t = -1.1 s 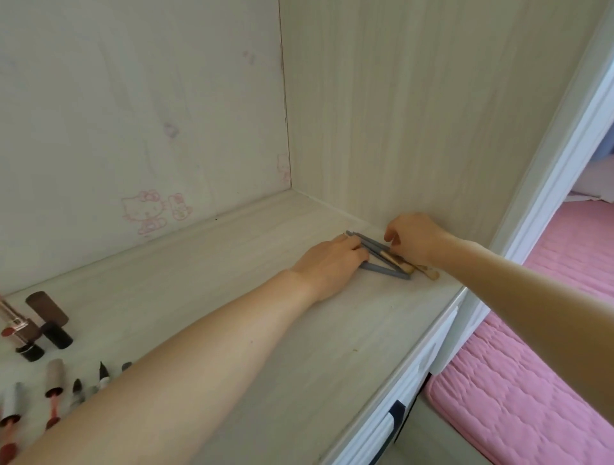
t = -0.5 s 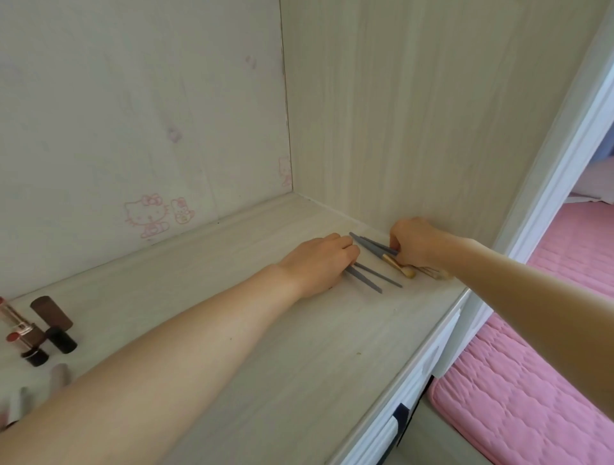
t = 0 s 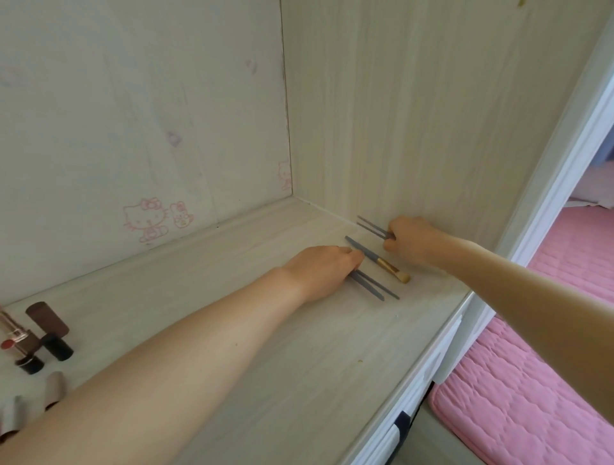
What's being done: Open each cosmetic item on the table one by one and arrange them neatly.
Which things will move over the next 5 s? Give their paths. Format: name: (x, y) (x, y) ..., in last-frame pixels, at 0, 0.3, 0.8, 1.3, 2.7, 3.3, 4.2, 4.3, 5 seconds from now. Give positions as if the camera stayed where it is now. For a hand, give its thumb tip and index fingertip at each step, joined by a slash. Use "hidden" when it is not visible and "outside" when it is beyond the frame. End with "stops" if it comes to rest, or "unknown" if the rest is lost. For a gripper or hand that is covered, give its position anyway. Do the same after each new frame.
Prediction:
pair of grey-handled makeup brushes: (358, 276) (358, 280) (334, 286) (244, 294) hidden hidden outside outside outside
bunch of grey-handled makeup brushes: (393, 238) (382, 251) (381, 250) (317, 249) outside outside outside outside outside
left hand: (344, 263)/(349, 266) (338, 268)/(356, 263) (321, 281)/(332, 279) (232, 291)/(244, 293) unknown
right hand: (386, 240)/(391, 242) (369, 249)/(378, 250) (368, 252)/(381, 247) (303, 247)/(314, 254) outside outside outside outside outside

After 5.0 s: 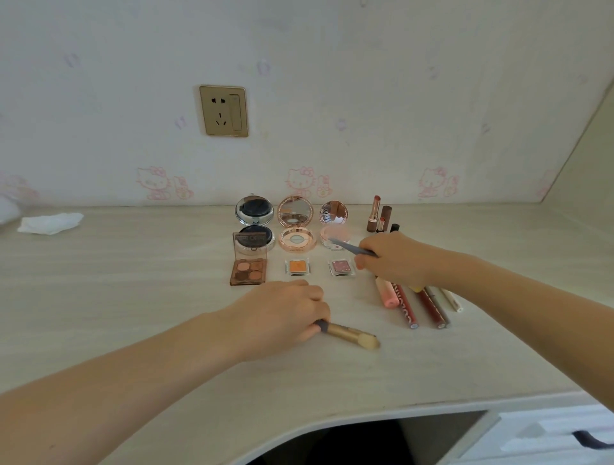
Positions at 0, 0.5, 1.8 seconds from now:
pair of grey-handled makeup brushes: (322, 326) (281, 305) (261, 307)
bunch of grey-handled makeup brushes: (372, 256) (345, 265) (273, 326)
left hand: (326, 320)/(332, 318) (284, 301)/(289, 296) (241, 334)/(259, 317)
right hand: (355, 254)/(372, 268) (327, 271)/(338, 280) (291, 334)/(283, 318)

